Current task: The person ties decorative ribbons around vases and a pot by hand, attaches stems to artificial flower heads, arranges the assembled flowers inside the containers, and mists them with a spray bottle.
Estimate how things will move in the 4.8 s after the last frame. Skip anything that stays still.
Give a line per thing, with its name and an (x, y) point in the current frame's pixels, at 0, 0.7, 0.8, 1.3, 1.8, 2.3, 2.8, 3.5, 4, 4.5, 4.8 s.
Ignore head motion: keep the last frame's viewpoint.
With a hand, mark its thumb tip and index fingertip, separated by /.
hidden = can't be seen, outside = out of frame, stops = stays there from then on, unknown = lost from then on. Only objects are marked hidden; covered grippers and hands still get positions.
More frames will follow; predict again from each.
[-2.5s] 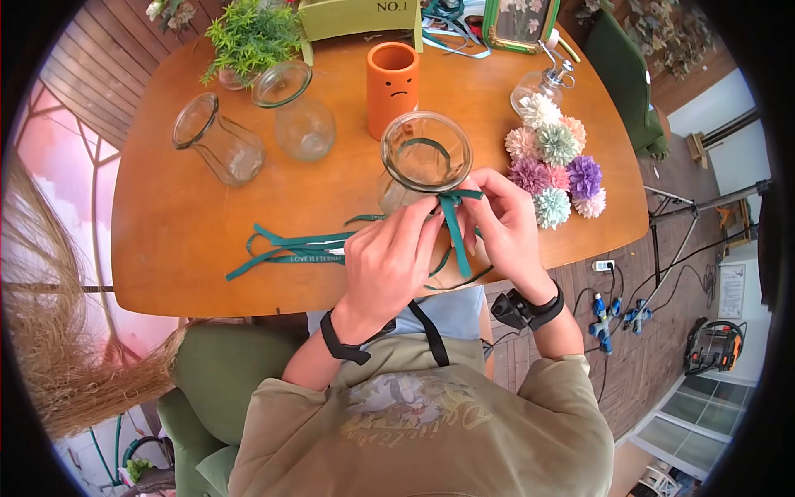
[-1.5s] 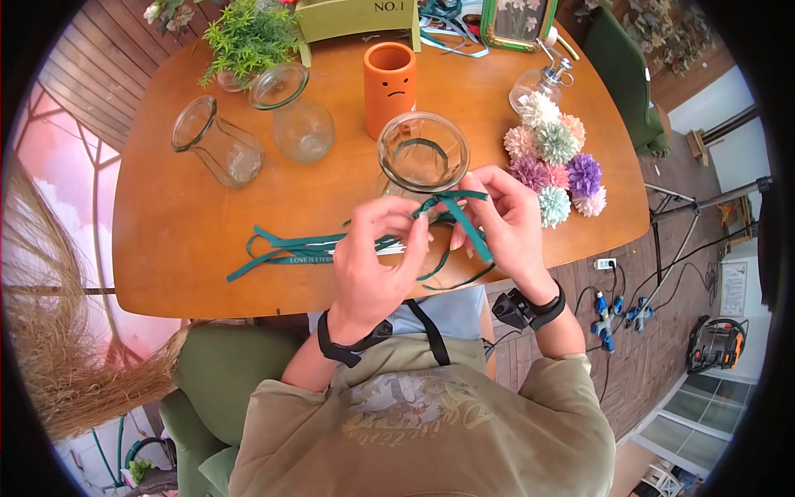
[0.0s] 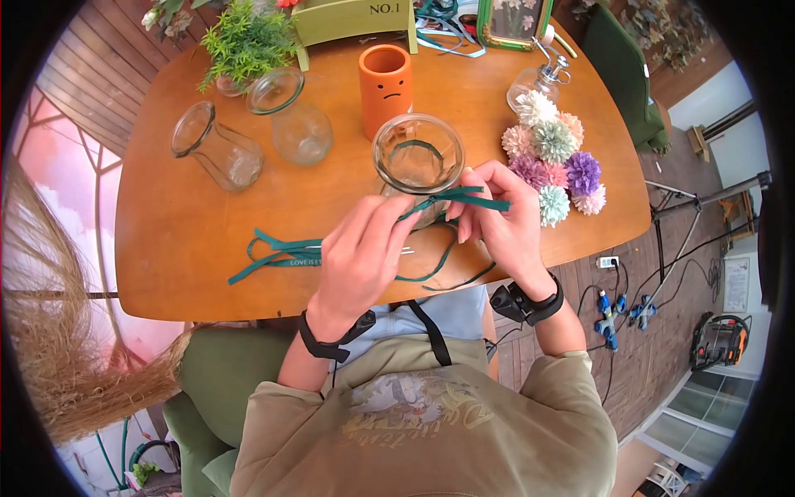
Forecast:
mint blue flower head: (553, 205) (553, 205) (553, 205) (553, 205) (529, 205) (554, 212) (529, 193) (451, 228) (450, 229) (452, 235) (448, 268)
left hand: (408, 214)/(404, 207) (380, 231)/(377, 225) (379, 248)/(377, 241) (384, 258)/(382, 253) (377, 259)/(380, 250) (375, 250)/(373, 248) (418, 242)/(424, 229) (430, 254)/(433, 235) (428, 250)/(433, 232) (428, 253)/(433, 238) (418, 268)/(420, 261)
right hand: (464, 173)/(458, 191) (507, 189)/(500, 189) (516, 201)/(513, 201) (532, 218)/(564, 204) (527, 225)/(555, 191) (553, 216)/(569, 200) (532, 202)/(541, 155) (470, 245)/(464, 183) (465, 239)/(452, 183) (468, 246)/(451, 188) (464, 282)/(446, 219)

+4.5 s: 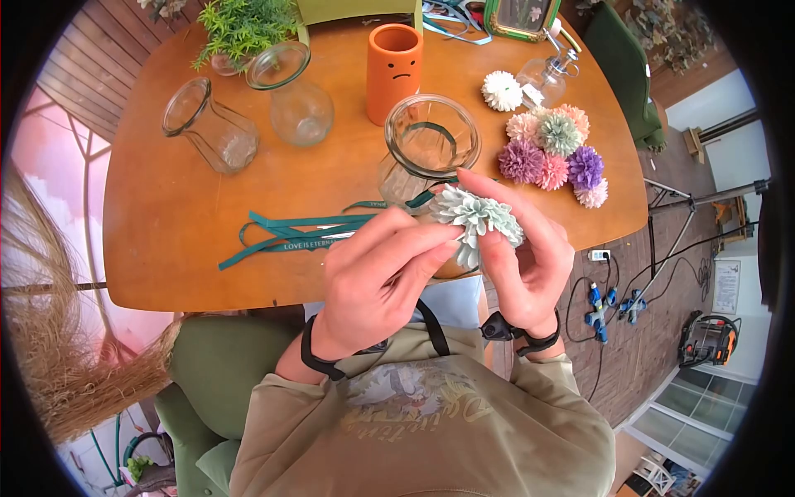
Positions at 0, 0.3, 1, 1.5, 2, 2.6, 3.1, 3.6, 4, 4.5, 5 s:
mint blue flower head: (476, 222) (470, 257) (524, 110) (476, 127) stops
mauve flower head: (520, 162) (520, 162) (520, 162) (520, 162) (524, 162) (553, 175) (540, 177) (504, 221) (496, 219) (452, 241) (422, 140)
thin white stem: hidden hidden (458, 138) (431, 126) hidden hidden hidden hidden hidden hidden hidden
thin white stem: hidden hidden hidden hidden (396, 229) (427, 218) (449, 234) (481, 254) (475, 250) hidden hidden
left hand: (444, 241)/(452, 225) (432, 257)/(436, 250) (378, 242)/(380, 232) (378, 248)/(372, 243) (374, 236)/(381, 231) (412, 226)/(419, 209) (427, 237)/(437, 227) (462, 259)/(476, 240) (452, 255)/(463, 240) (415, 253)/(414, 244) (381, 259)/(376, 247)
right hand: (485, 235)/(472, 174) (479, 271)/(469, 206) (534, 141)/(528, 83) (543, 155)/(566, 110) (526, 181)/(535, 150) (542, 188)/(555, 133) (550, 190)/(555, 142) (491, 234)/(523, 192) (481, 236)/(513, 193) (467, 253)/(474, 231) (449, 171)/(425, 151)

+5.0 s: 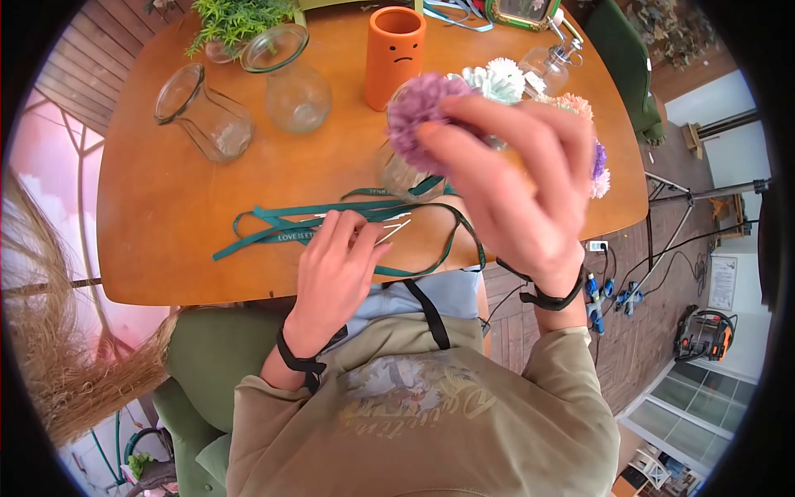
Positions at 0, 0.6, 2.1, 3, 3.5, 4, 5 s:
wide-mouthed faceted glass vase: (405, 171) (405, 171) (405, 171) (405, 171) (405, 171) (405, 171) (416, 183)
mauve flower head: (429, 121) (426, 137) stops
pink flower head: (562, 157) (562, 157) (508, 211) (510, 216) (486, 232) (604, 36) (426, 73)
thin white stem: hidden hidden (474, 249) hidden hidden (498, 56) hidden
left hand: (382, 247)/(376, 235) (370, 246)/(375, 231) (438, 259)/(473, 224) (427, 257)/(453, 236) (429, 257)/(451, 236) (416, 213)/(378, 145) (376, 223)/(375, 197)
right hand: (456, 154)/(435, 130) (559, 150)/(568, 141) (504, 247)/(512, 192) (509, 247)/(508, 203) (494, 256)/(488, 210) (603, 72)/(637, 17) (435, 193)/(440, 132)

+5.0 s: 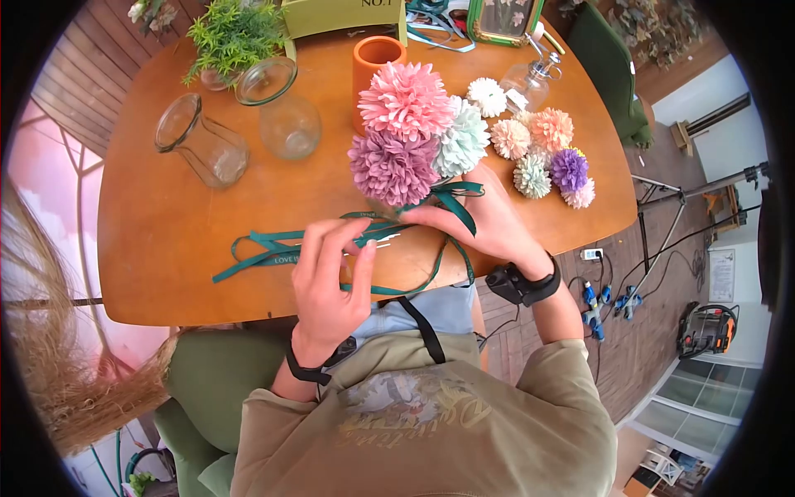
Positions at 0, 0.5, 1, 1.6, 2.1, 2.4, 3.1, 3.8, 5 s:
wide-mouthed faceted glass vase: (400, 206) (449, 135) (451, 121) (443, 109) stops
green ribbon bow: (447, 191) (486, 135) (485, 114) (468, 96) (461, 99) stops
mint blue flower head: (460, 138) (517, 93) (519, 77) (499, 60) stops
mauve flower head: (394, 165) (462, 89) (467, 65) (449, 49) stops
pink flower head: (405, 102) (485, 50) (492, 33) (471, 21) stops
green printed ribbon: (434, 270) (434, 270) (434, 270) (434, 270) (434, 270) (434, 270) (411, 229) (398, 193) (380, 185)
green printed ribbon: (286, 237) (286, 237) (286, 237) (286, 237) (393, 191) (375, 219) stops
left hand: (364, 245)/(362, 221) (350, 251)/(353, 239) (353, 258)/(351, 242) (354, 254)/(353, 244) (351, 252)/(351, 248) (346, 250)/(345, 243) (353, 257)/(351, 250) (354, 256)/(353, 251) (324, 250)/(330, 234)
right hand: (417, 215)/(420, 157) (455, 149)/(478, 122) (457, 119)/(478, 102) (446, 105)/(477, 91) (468, 186)/(466, 166) (423, 228)/(409, 214) (472, 206)/(474, 199) (466, 192)/(466, 179) (370, 100)/(363, 45)

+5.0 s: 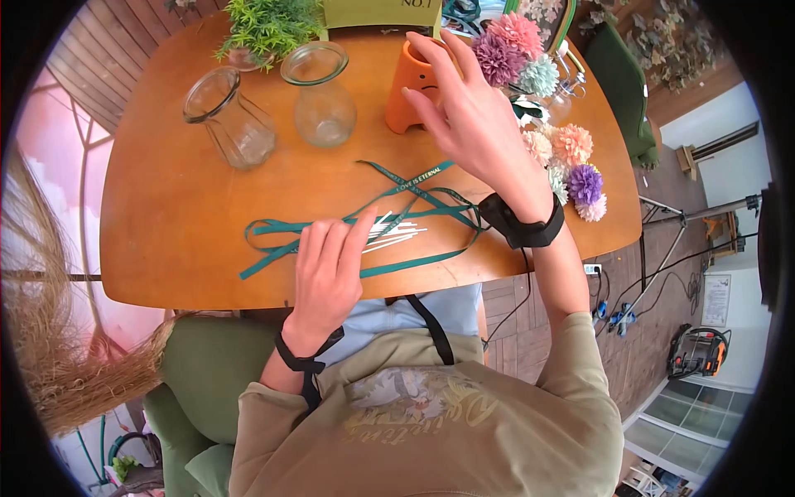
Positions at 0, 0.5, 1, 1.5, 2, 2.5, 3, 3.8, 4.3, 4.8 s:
orange pot with face: (409, 89) (415, 93) (414, 105) (401, 124) (397, 144) stops
green printed ribbon: (416, 183) (416, 183) (416, 183) (416, 183) (412, 207) (420, 196) (407, 150) (443, 142) (442, 152) (416, 203)
thin white stem: (379, 220) (364, 217) (388, 216) (364, 209) (348, 212) stops
left hand: (356, 240)/(365, 224) (354, 235)/(354, 225) (360, 229)/(361, 223) (339, 219)/(339, 215) (385, 235)/(383, 225) (401, 222)/(402, 214) (344, 181)/(337, 169) (358, 209)/(366, 205) (393, 211)/(404, 206) (402, 205)/(399, 199)
right hand: (419, 97)/(421, 42) (412, 89)/(425, 55) (410, 102)/(424, 70) (394, 125)/(407, 79) (445, 167)/(464, 123) (467, 193)/(474, 172) (475, 190)/(480, 183) (472, 165)/(454, 168) (445, 182)/(431, 186) (432, 210)/(419, 198)

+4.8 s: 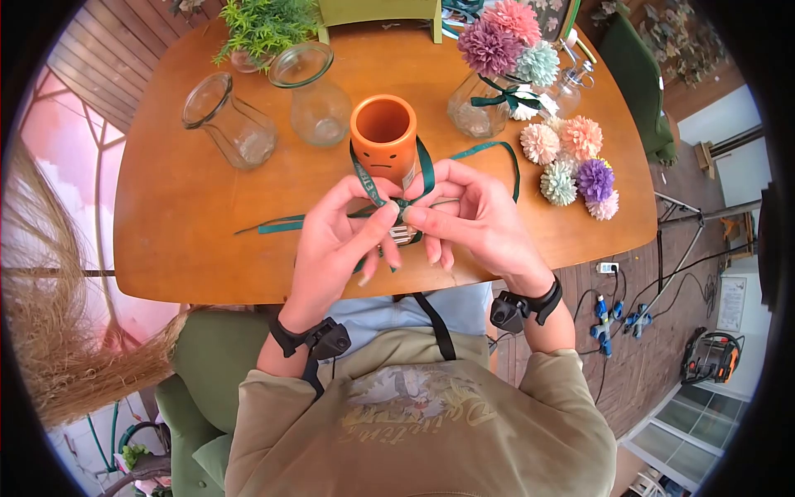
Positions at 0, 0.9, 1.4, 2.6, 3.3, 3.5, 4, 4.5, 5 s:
green printed ribbon: (402, 203) (405, 204) (390, 196) (376, 184) (375, 165) (374, 167) (374, 165) (382, 170) (378, 172)
left hand: (388, 204)/(387, 198) (395, 217)/(395, 192) (385, 202)/(381, 202) (346, 195)/(324, 160) (308, 198)/(312, 185) (297, 199)/(299, 185) (263, 208)/(261, 194) (304, 178)/(290, 145) (364, 181)/(348, 161)
right hand: (418, 210)/(408, 196) (425, 221)/(421, 206) (411, 209)/(405, 190) (417, 189)/(415, 178) (451, 151)/(455, 150) (450, 150)/(456, 147) (449, 149)/(451, 152) (447, 163)/(449, 162) (437, 172)/(442, 171)

